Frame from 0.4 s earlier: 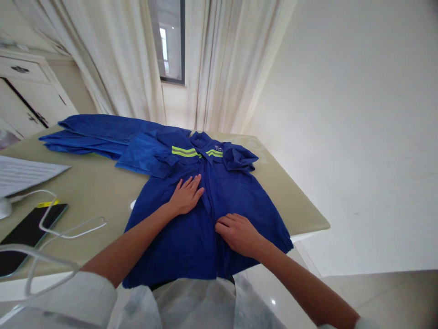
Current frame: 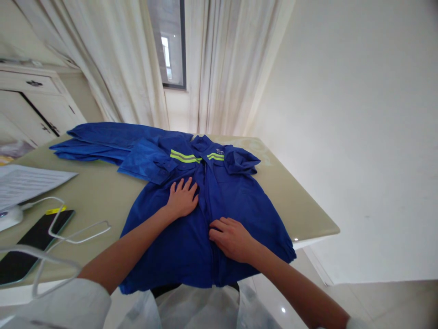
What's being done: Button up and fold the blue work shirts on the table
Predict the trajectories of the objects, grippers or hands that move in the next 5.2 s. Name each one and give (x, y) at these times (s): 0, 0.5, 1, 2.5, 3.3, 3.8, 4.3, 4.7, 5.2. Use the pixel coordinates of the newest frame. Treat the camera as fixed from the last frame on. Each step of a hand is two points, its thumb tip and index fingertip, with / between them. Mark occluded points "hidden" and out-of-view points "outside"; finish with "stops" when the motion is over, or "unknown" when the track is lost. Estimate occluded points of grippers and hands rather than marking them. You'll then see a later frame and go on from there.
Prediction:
left hand: (196, 194)/(196, 183) (209, 183)/(210, 176) (214, 204)/(212, 190) (217, 288)/(223, 282) (222, 308)/(223, 305) (198, 188)/(194, 175) (192, 171)/(186, 162) (204, 179)/(202, 171) (207, 191)/(205, 177)
right hand: (214, 239)/(213, 239) (222, 236)/(223, 235) (219, 245)/(219, 246) (219, 235)/(220, 237) (217, 244)/(217, 245) (222, 202)/(222, 189) (225, 175)/(229, 166) (218, 180)/(218, 170) (220, 218)/(214, 209)

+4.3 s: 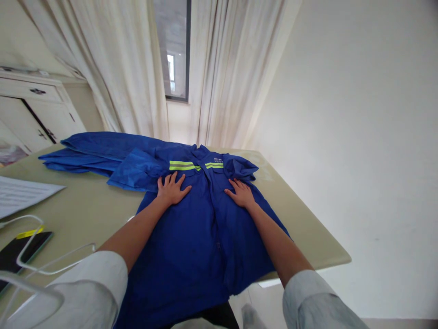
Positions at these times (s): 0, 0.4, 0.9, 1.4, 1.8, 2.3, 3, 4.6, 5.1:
blue work shirt with reflective stripes: (203, 219) (202, 219) (205, 218) (206, 218) (206, 219) (206, 218) (201, 224) (204, 230) (210, 223)
left hand: (191, 185)/(184, 175) (203, 195)/(201, 185) (206, 208)/(204, 192) (212, 220)/(214, 218) (214, 230)/(212, 225) (226, 289)/(222, 271) (223, 319)/(230, 303) (156, 194)/(153, 188) (115, 142)/(120, 144)
right hand: (226, 189)/(230, 179) (217, 195)/(218, 184) (219, 241)/(213, 230) (224, 244)/(221, 244) (222, 244)/(222, 244) (223, 242)/(223, 243) (222, 234)/(223, 235) (240, 182)/(244, 172) (298, 163)/(309, 154)

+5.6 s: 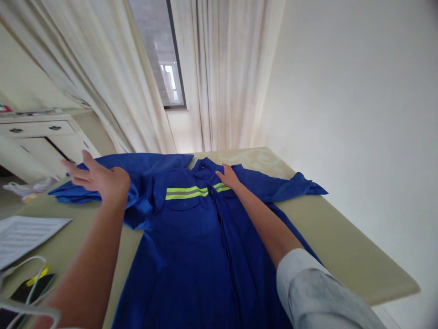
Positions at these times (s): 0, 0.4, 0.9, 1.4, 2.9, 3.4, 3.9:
blue work shirt with reflective stripes: (209, 238) (209, 226) (209, 225) (208, 237) (208, 255) (203, 256) (198, 257)
left hand: (122, 166)/(96, 148) (193, 171)/(194, 164) (195, 170)/(195, 168) (170, 197)/(177, 185) (150, 188)/(155, 180) unknown
right hand: (216, 171)/(219, 163) (221, 170)/(219, 164) (221, 171)/(223, 167) (195, 184)/(196, 174) (246, 179)/(247, 173) unknown

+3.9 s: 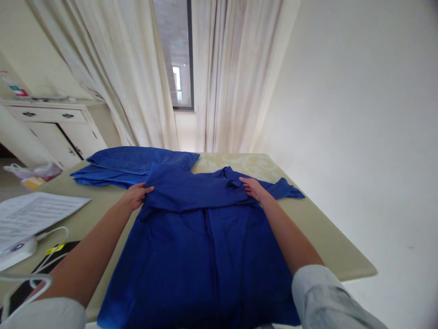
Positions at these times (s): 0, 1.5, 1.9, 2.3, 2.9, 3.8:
blue work shirt with reflective stripes: (202, 239) (212, 239) (197, 243) (202, 237) (204, 208) (204, 212)
left hand: (158, 188)/(154, 182) (219, 182)/(222, 177) (163, 179)/(160, 175) (164, 179)/(152, 178) (174, 150)/(161, 142) (153, 246)/(148, 231)
right hand: (240, 180)/(242, 177) (269, 163)/(272, 148) (207, 205)/(203, 189) unknown

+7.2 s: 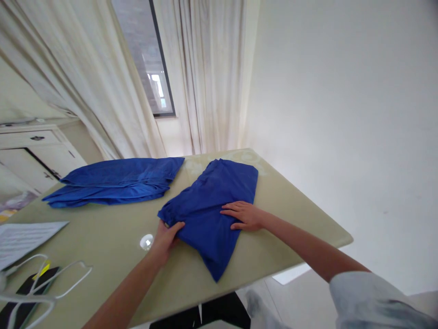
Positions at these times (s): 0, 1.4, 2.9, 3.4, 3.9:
blue work shirt with reflective stripes: (214, 208) (254, 171) stops
blue work shirt: (123, 174) (123, 174) (137, 197) (182, 229) (213, 250)
left hand: (186, 223)/(175, 213) (191, 209)/(190, 219) unknown
right hand: (230, 229)/(220, 212) (236, 174)/(234, 167) (222, 141)/(236, 149) unknown

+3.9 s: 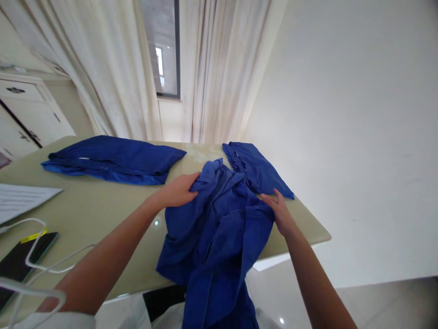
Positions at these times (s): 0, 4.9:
blue work shirt: (218, 233) (194, 204)
right hand: (258, 198)/(269, 187) (226, 181)/(231, 174)

